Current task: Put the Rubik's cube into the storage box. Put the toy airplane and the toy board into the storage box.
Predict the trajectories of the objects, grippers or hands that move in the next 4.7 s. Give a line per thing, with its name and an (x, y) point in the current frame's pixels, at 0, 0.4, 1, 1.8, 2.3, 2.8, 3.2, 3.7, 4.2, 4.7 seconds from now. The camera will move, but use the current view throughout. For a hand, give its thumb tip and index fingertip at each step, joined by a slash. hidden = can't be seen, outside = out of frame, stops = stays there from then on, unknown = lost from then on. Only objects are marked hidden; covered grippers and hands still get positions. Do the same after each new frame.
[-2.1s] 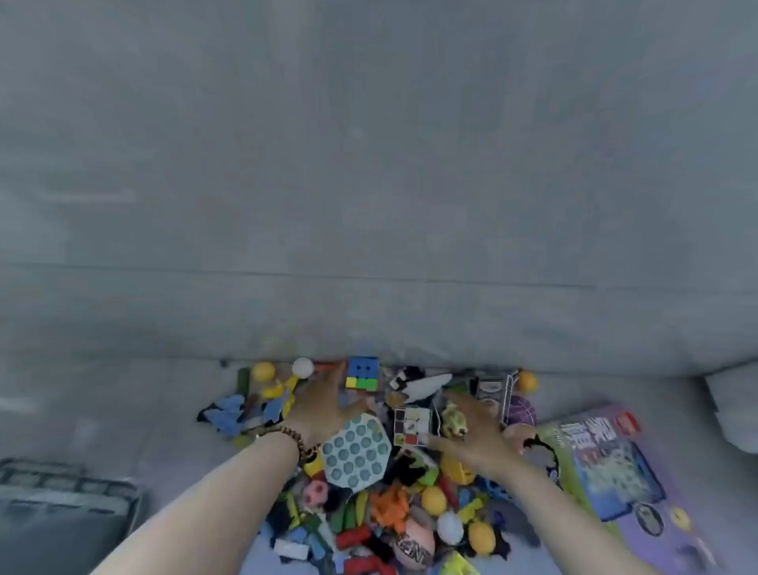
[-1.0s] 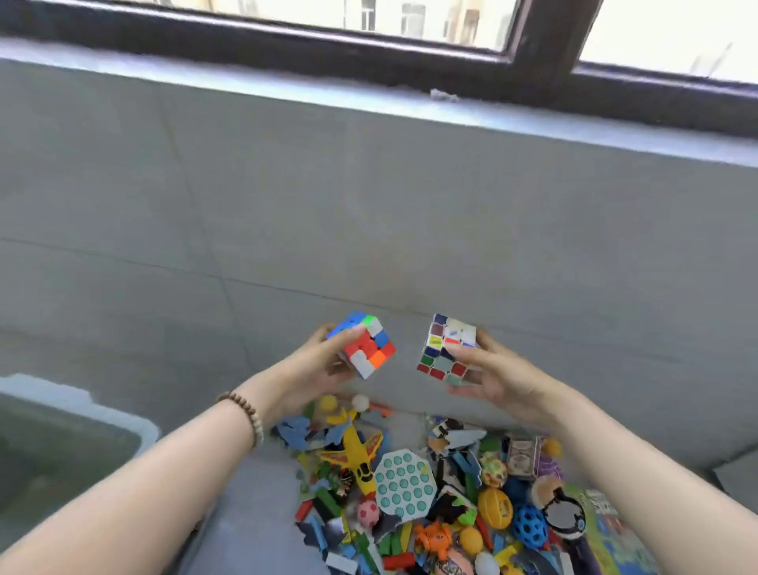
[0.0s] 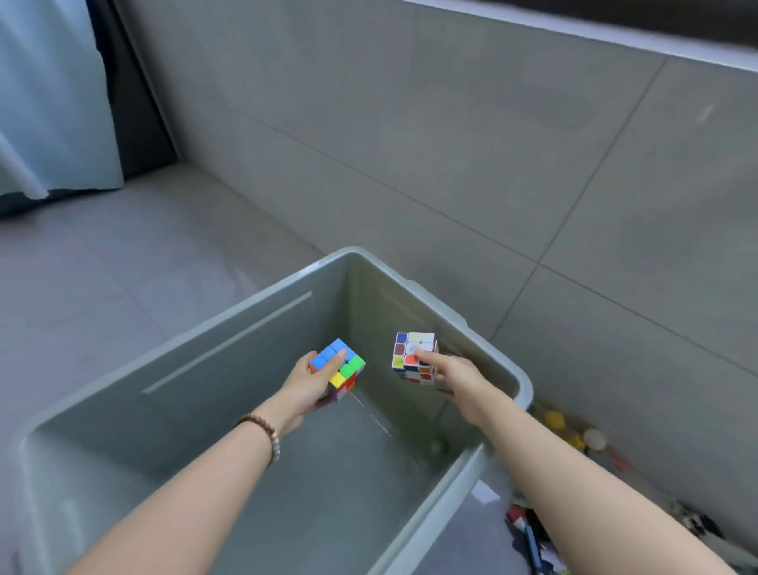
stickerless Rubik's cube with blue top: (338, 368) (359, 395) (356, 446) stops
white-edged Rubik's cube: (415, 356) (433, 403) (420, 423) stops
yellow toy airplane: (575, 471) (575, 471) (575, 471) (575, 471) (575, 471) (578, 477) (575, 477) (710, 479) (651, 314) (294, 413)
octagonal pop-it board: (636, 556) (636, 556) (636, 556) (636, 556) (636, 556) (629, 554) (650, 551) outside outside (404, 428)
left hand: (345, 350)/(328, 353) (369, 390)/(368, 402) (357, 408)/(343, 409) (694, 525)/(648, 472) (626, 516)/(595, 531) (607, 515)/(589, 522) (614, 510)/(560, 503) (739, 536)/(718, 514) (708, 391)/(680, 338) (301, 401)/(296, 433)
right hand: (411, 351)/(414, 358) (426, 404)/(443, 406) (441, 383)/(444, 370) outside outside (664, 533)/(663, 559) (674, 537)/(684, 559) outside outside (403, 407)/(418, 400)

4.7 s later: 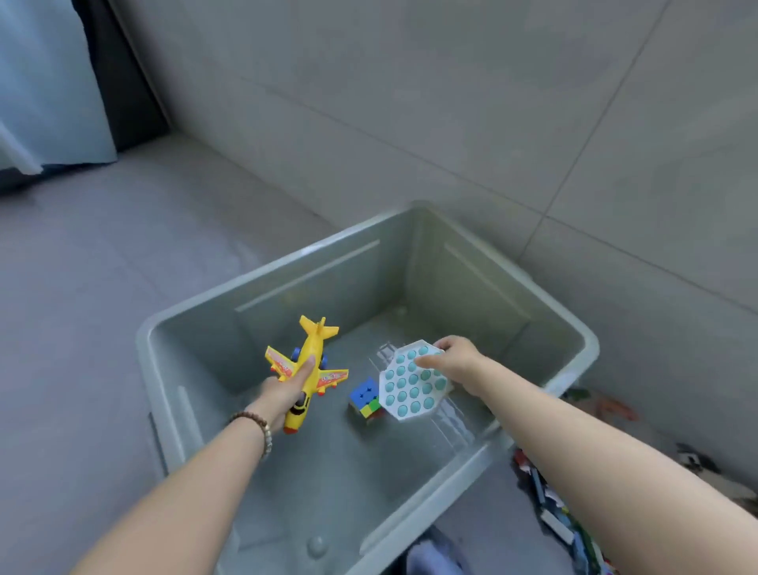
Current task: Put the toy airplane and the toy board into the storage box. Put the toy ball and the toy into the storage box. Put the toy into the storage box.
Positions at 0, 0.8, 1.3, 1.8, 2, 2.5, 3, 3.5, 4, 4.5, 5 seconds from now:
yellow toy airplane: (307, 370) (344, 382) stops
octagonal pop-it board: (415, 381) (398, 378) stops
yellow mini basketball: outside outside outside outside outside outside outside (459, 298) (334, 372) (332, 362) (329, 352)
blue ball with holes: outside outside outside outside outside outside outside (578, 315) (416, 375) (477, 394) (477, 394)
black and white hinged capsule ball: outside outside outside outside outside outside outside (599, 281) (430, 332) (422, 333) (422, 333)
left hand: (314, 359)/(310, 388) (374, 326)/(347, 314) (741, 427)/(689, 371) outside/(739, 530) outside outside outside (494, 323)/(470, 285) (336, 373)/(322, 351) (461, 310)/(437, 282) (708, 438)/(682, 395)
right hand: (414, 360)/(428, 354) (519, 352)/(516, 306) outside outside outside outside outside (556, 336)/(571, 297) (408, 372)/(413, 344) (598, 352)/(595, 311) outside

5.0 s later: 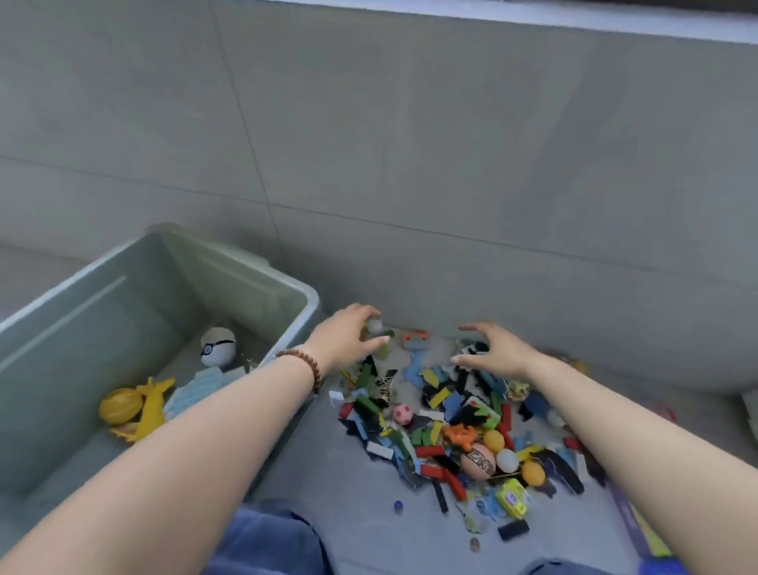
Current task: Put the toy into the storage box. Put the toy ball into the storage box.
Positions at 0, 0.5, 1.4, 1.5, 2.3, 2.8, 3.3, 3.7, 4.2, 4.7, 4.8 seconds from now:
octagonal pop-it board: (201, 389) (201, 389) (201, 389) (201, 389) (201, 389) (201, 389) (201, 389) (192, 382) (196, 368) (200, 354) (200, 354)
orange animal figure: (461, 436) (459, 434) (559, 419) (561, 420) (554, 413) (455, 304) (204, 370) (170, 347) stops
small pink soccer ball: (403, 414) (407, 413) hidden hidden hidden hidden hidden (150, 407) (206, 400) stops
orange ping-pong ball: (493, 441) (493, 440) (494, 438) (491, 438) (484, 428) (382, 265) (121, 385) (171, 368) stops
left hand: (389, 335)/(380, 310) (413, 421)/(413, 401) (502, 436)/(494, 425) (508, 441)/(502, 430) (503, 433)/(497, 413) (401, 260)/(393, 258) (94, 371)/(103, 388) (124, 400)/(124, 411) (226, 287)/(214, 269) (475, 393)/(460, 364) (487, 419)/(476, 386)
right hand: (451, 358)/(459, 327) (456, 446)/(458, 422) (561, 420)/(563, 412) (563, 421)/(565, 413) (560, 413)/(561, 407) (465, 290)/(450, 296) (179, 349)/(165, 370) (202, 364)/(221, 361) (334, 290)/(336, 263) (553, 433)/(564, 409) (554, 457)/(562, 432)

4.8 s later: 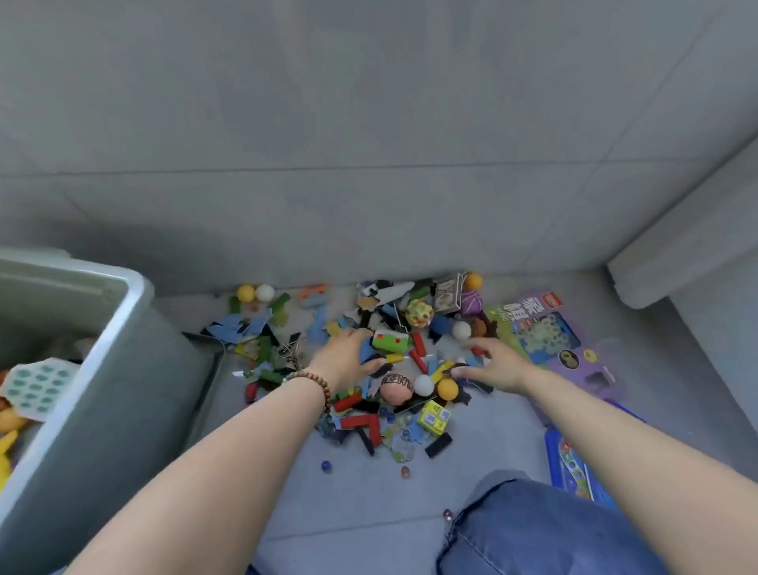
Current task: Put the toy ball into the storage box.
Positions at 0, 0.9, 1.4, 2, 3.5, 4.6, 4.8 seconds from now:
pink ball with black lettering: (396, 389) (390, 372) (178, 257) outside hidden hidden outside
white ping-pong ball: (424, 384) (431, 362) (273, 259) outside stops
orange ping-pong ball: (448, 389) (449, 369) (287, 286) outside hidden hidden hidden
multicoloured patterned ball: (418, 313) (418, 313) hidden hidden (420, 315) (381, 275) (295, 220)
white ping-pong ball: (462, 330) (462, 330) hidden hidden (457, 331) (466, 289) (403, 243)
small brown ball: (477, 327) (477, 327) hidden hidden (474, 327) (474, 304) (415, 266)
left hand: (384, 357)/(371, 326) (404, 380)/(390, 353) (196, 251)/(175, 254) outside (430, 323)/(422, 295) (397, 276)/(379, 260) (311, 213)/(279, 203)
right hand: (452, 372)/(460, 346) (428, 368)/(435, 354) (251, 250)/(256, 268) outside (464, 325)/(465, 312) (461, 283)/(460, 284) (399, 227)/(393, 246)

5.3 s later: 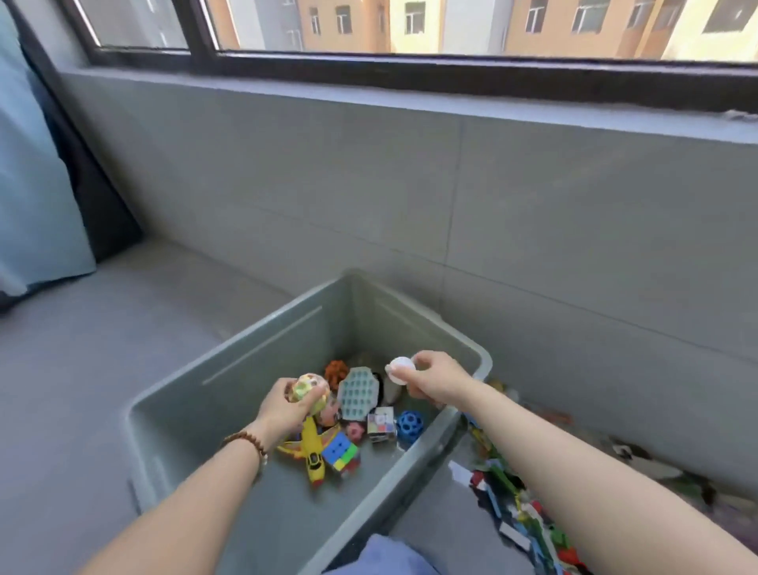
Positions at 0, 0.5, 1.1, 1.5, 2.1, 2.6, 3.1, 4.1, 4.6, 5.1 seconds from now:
multicoloured patterned ball: (309, 391) (292, 440) hidden hidden hidden hidden hidden hidden hidden (284, 550)
white ping-pong ball: (402, 370) (305, 391) stops
small dark blue ball: (705, 538) (705, 538) (705, 538) (705, 538) (694, 533) (757, 489) outside outside (756, 450) (372, 383)
purple mini basketball: outside outside outside outside outside outside outside outside outside (514, 353)
orange ping-pong ball: outside outside outside outside outside outside outside outside outside (386, 349)
left hand: (324, 383)/(306, 386) (306, 397)/(288, 394) (552, 365)/(516, 335) (712, 493)/(674, 450) (713, 547)/(714, 524) outside outside outside outside (386, 333)/(394, 358)
right hand: (388, 364)/(407, 376) (399, 382)/(404, 357) (725, 438)/(728, 401) outside outside outside outside outside outside (493, 343)/(497, 337)

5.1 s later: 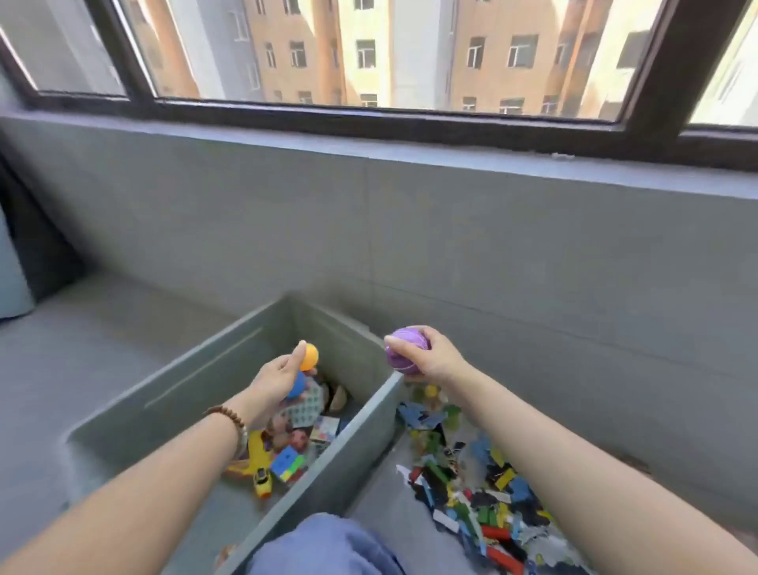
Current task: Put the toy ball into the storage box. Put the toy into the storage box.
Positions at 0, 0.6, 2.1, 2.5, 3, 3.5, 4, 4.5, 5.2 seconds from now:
small dark blue ball: (295, 385) (166, 442) stops
purple mini basketball: (406, 349) (246, 501) stops
orange ping-pong ball: (307, 356) (289, 445) hidden hidden hidden hidden hidden hidden hidden
white ping-pong ball: hidden hidden (448, 395) (447, 404) (477, 401) (522, 475) (536, 464) (416, 327) (242, 430)
orange ping-pong ball: hidden hidden hidden (440, 407) (474, 417) (515, 490) (531, 480) (407, 350) (237, 453)
grey and orange toy: (488, 417) (488, 417) (488, 417) (487, 419) (530, 406) (567, 486) (571, 477) (495, 334) (289, 421)
green toy with red dots: (553, 497) (553, 497) (553, 497) (553, 497) (553, 497) (546, 495) (550, 486) (479, 349) (296, 437)
left hand: (306, 341)/(315, 363) (213, 431)/(223, 440) (455, 396)/(450, 384) (454, 408)/(451, 396) (486, 395)/(483, 398) (532, 459)/(528, 470) (545, 450)/(538, 457) (423, 313)/(423, 325) (235, 428)/(233, 430)
right hand: (386, 341)/(395, 337) (302, 402)/(312, 389) (489, 419)/(495, 409) (484, 423)/(494, 411) (521, 411)/(523, 418) (559, 487)/(568, 503) (563, 469)/(557, 475) (485, 331)/(473, 328) (314, 420)/(312, 422)

